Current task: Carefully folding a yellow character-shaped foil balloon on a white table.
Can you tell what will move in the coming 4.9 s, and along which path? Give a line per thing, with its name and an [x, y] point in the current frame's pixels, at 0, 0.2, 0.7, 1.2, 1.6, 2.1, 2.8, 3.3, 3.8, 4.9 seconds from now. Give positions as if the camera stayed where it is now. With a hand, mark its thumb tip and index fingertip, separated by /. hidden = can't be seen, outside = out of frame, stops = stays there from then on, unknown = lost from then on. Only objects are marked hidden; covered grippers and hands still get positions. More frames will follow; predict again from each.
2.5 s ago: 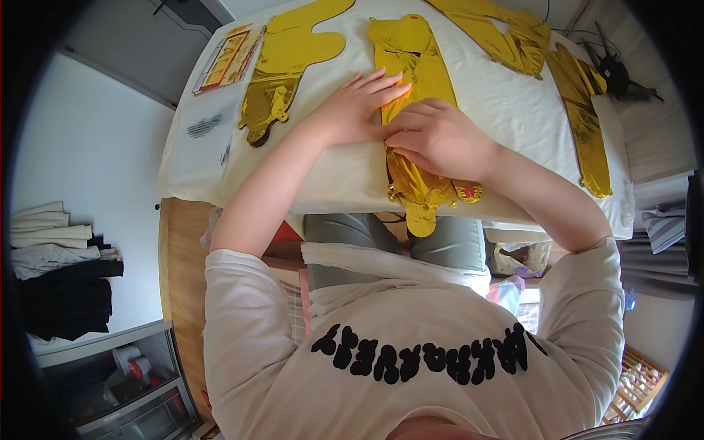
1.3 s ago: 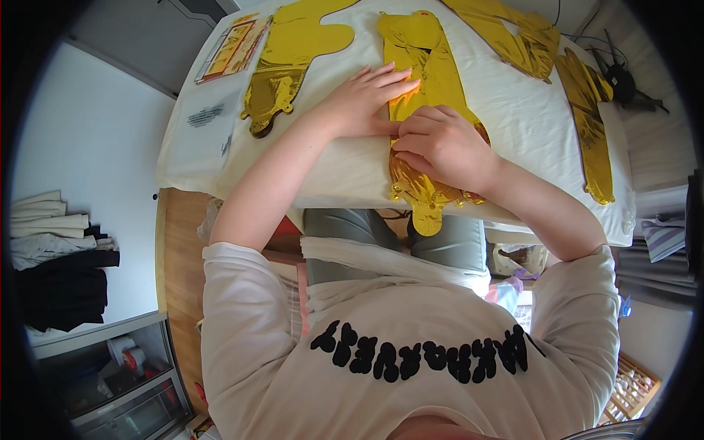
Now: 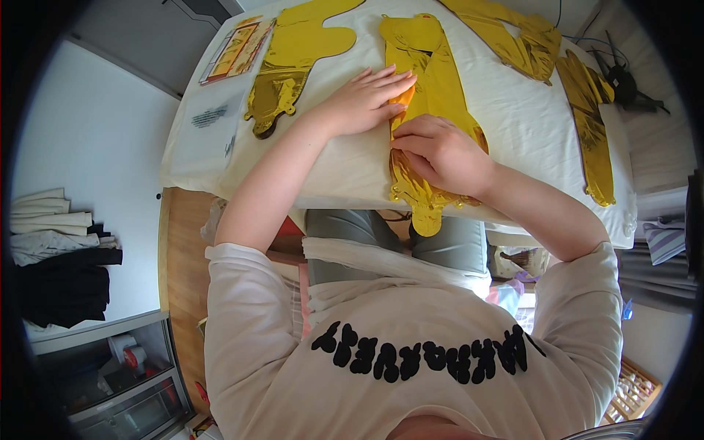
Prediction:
right hand: [409, 154]/[397, 147] [411, 155]/[397, 148] [407, 157]/[395, 149] [404, 157]/[395, 149] [403, 160]/[395, 150] [402, 162]/[392, 152] [403, 158]/[392, 149] [399, 163]/[391, 147] [447, 127]/[446, 109] [470, 138]/[467, 114]

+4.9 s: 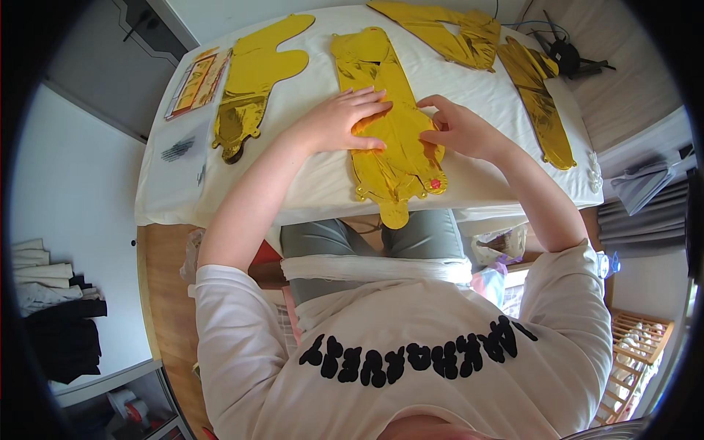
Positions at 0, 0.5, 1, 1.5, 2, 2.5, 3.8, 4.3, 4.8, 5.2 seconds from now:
gold foil letter balloon: [385, 117] [387, 119] [385, 120] [382, 124] [382, 118] [382, 118] [383, 116] [383, 117] [385, 119] [392, 134]
left hand: [381, 149]/[387, 103] [382, 153]/[389, 103] [381, 154]/[391, 106] [378, 152]/[388, 108] [385, 146]/[385, 98] [380, 147]/[384, 82] [376, 144]/[389, 90] [381, 143]/[388, 91] [384, 149]/[390, 98] [388, 166]/[394, 112]
right hand: [425, 135]/[420, 114] [421, 130]/[396, 111] [418, 134]/[404, 134] [393, 139]/[380, 129] [405, 154]/[398, 142] [408, 163]/[394, 116] [387, 167]/[399, 156] [399, 199]/[410, 173] [434, 148]/[423, 138] [449, 166]/[430, 157]

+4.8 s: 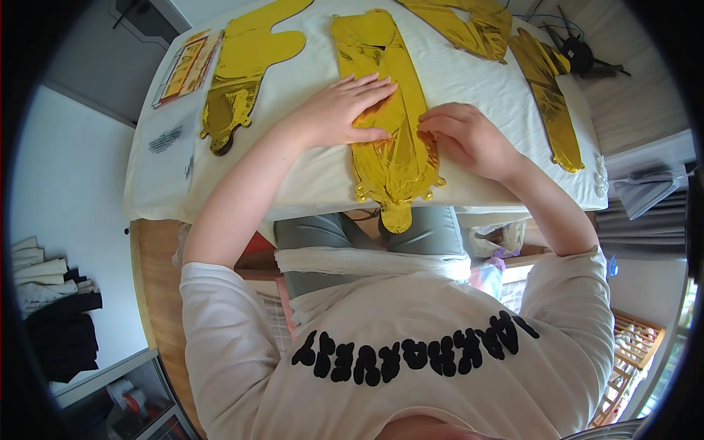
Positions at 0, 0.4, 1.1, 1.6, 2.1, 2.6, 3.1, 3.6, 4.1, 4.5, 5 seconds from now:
gold foil letter balloon: [387, 107] [394, 123] [396, 126] [396, 136] [402, 149] [403, 153] [401, 153] [401, 151] [402, 152] [405, 150] [400, 119]
left hand: [385, 139]/[393, 84] [388, 157]/[396, 99] [388, 158]/[397, 102] [392, 177]/[403, 120] [396, 190]/[408, 132] [371, 232]/[408, 145] [384, 199]/[408, 172] [387, 197]/[410, 175] [384, 203]/[411, 182] [383, 198]/[399, 182] [385, 152]/[388, 150]
right hand: [439, 140]/[428, 129] [454, 160]/[435, 150] [451, 171]/[429, 157] [446, 209]/[432, 183] [436, 203]/[417, 191] [438, 206]/[420, 191] [439, 209]/[423, 193] [442, 203]/[437, 185] [441, 209]/[434, 187] [441, 188]/[430, 166] [430, 162]/[422, 150]

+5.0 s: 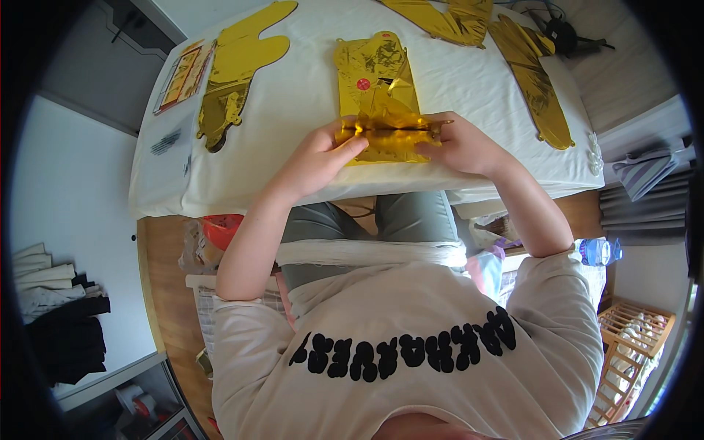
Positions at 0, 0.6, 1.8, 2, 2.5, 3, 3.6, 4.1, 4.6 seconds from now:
gold foil letter balloon: [380, 108] [381, 103] [387, 140] [387, 140] [389, 134] [387, 111] stops
left hand: [365, 139]/[370, 138] [364, 162]/[348, 118] [352, 187]/[369, 173] [344, 187]/[366, 173] [341, 177]/[358, 159] [361, 142]/[347, 120] [352, 163]/[334, 127] [365, 196]/[367, 173] [412, 209]/[402, 163]
right hand: [411, 147]/[405, 137] [403, 145]/[400, 138] [427, 185]/[411, 171] [427, 184]/[409, 168] [430, 174]/[415, 148] [417, 149]/[410, 124] [411, 143]/[410, 121] [413, 144]/[414, 126] [413, 145]/[414, 125]

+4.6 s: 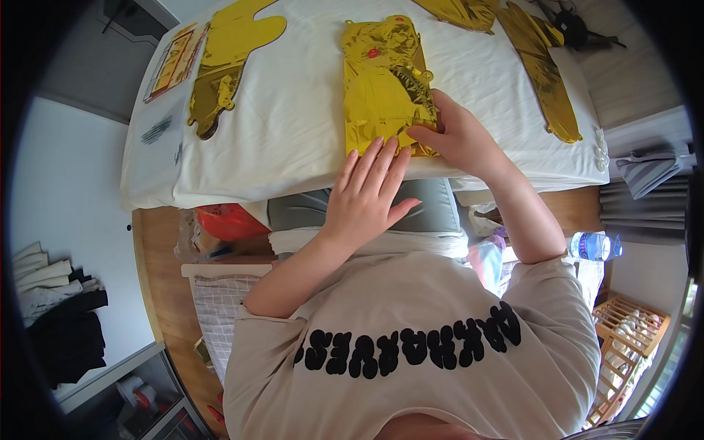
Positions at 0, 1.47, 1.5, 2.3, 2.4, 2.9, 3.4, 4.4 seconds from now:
left hand: [413, 198]/[404, 150] [422, 190]/[412, 146] [422, 191]/[411, 147] [414, 176]/[413, 146] [415, 175]/[413, 147] [415, 183]/[410, 155] [368, 164]/[369, 140] [345, 132]/[342, 99]
right hand: [415, 131]/[417, 110] [447, 164]/[440, 153] [444, 165]/[439, 155] [435, 169]/[438, 159] [436, 168]/[440, 157] [387, 134]/[369, 105] [386, 142]/[370, 103] [383, 137]/[377, 94]

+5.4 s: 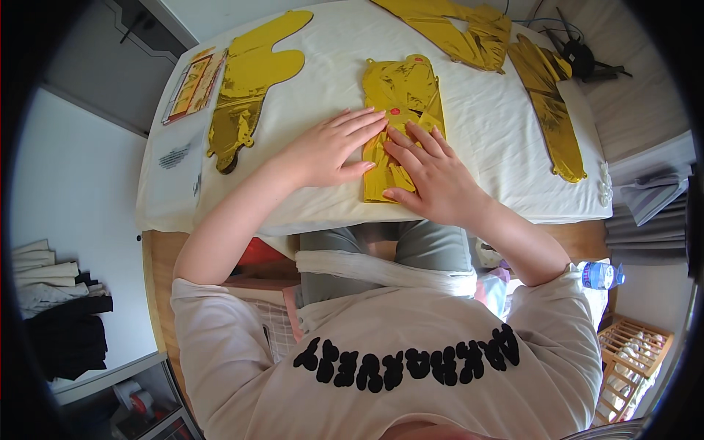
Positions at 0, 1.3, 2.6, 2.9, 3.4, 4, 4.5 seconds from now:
left hand: [366, 163]/[385, 119] [352, 117]/[356, 102] [374, 148]/[364, 120] [361, 146]/[351, 119] [373, 149]/[367, 128] [366, 158]/[371, 144] [359, 158]/[373, 137]

